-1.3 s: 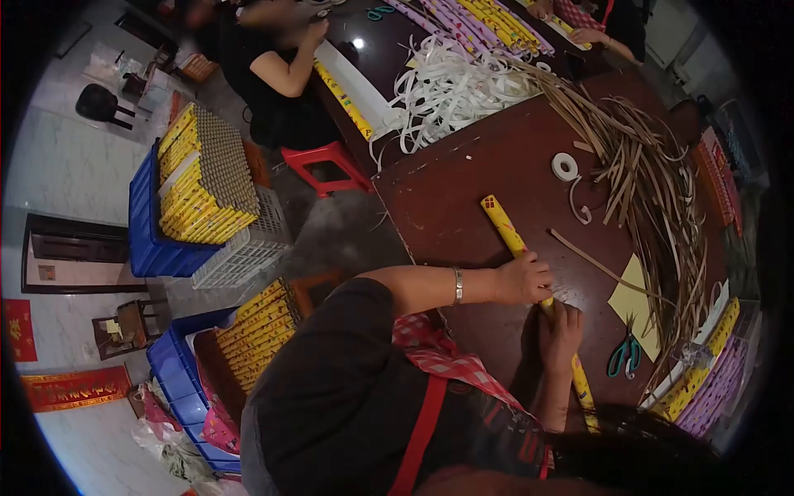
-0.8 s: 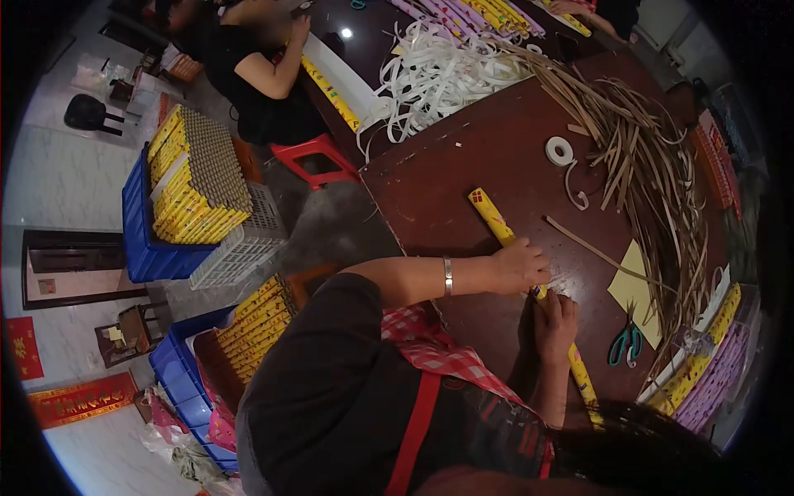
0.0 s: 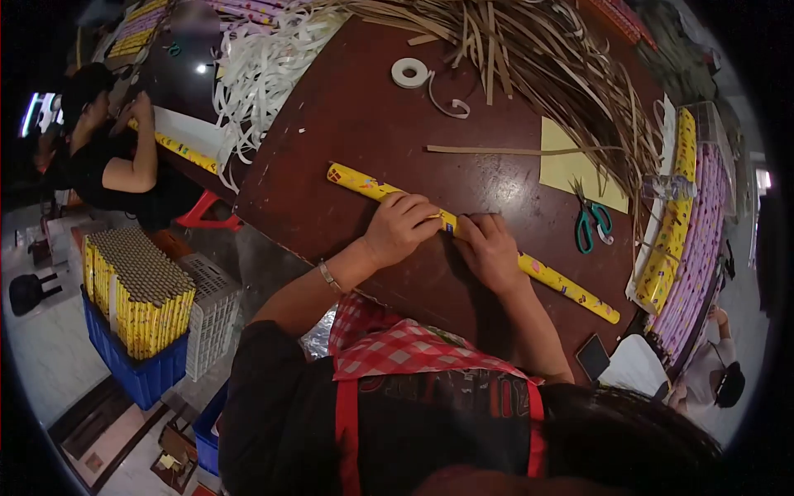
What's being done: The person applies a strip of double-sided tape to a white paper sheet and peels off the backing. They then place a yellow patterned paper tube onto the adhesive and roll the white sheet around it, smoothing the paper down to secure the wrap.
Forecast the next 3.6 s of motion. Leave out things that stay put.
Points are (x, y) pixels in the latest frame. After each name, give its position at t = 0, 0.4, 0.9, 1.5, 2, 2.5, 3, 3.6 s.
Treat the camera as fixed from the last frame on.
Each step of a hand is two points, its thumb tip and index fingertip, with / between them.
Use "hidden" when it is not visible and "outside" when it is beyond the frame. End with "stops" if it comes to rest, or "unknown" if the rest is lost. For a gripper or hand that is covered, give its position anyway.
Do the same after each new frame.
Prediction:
yellow patterned paper tube: (471, 233) (478, 236) (478, 236) (480, 234) (487, 246) stops
left hand: (430, 229)/(437, 223) (429, 225)/(437, 218) (410, 219)/(419, 202) (392, 208)/(402, 195) (411, 226)/(419, 213) (409, 226)/(417, 215) (407, 226)/(415, 220) (407, 223)/(421, 214)
right hand: (461, 238)/(461, 218) (459, 240)/(461, 219) (460, 240)/(464, 220) (457, 239)/(460, 216) (443, 238)/(440, 214) stops

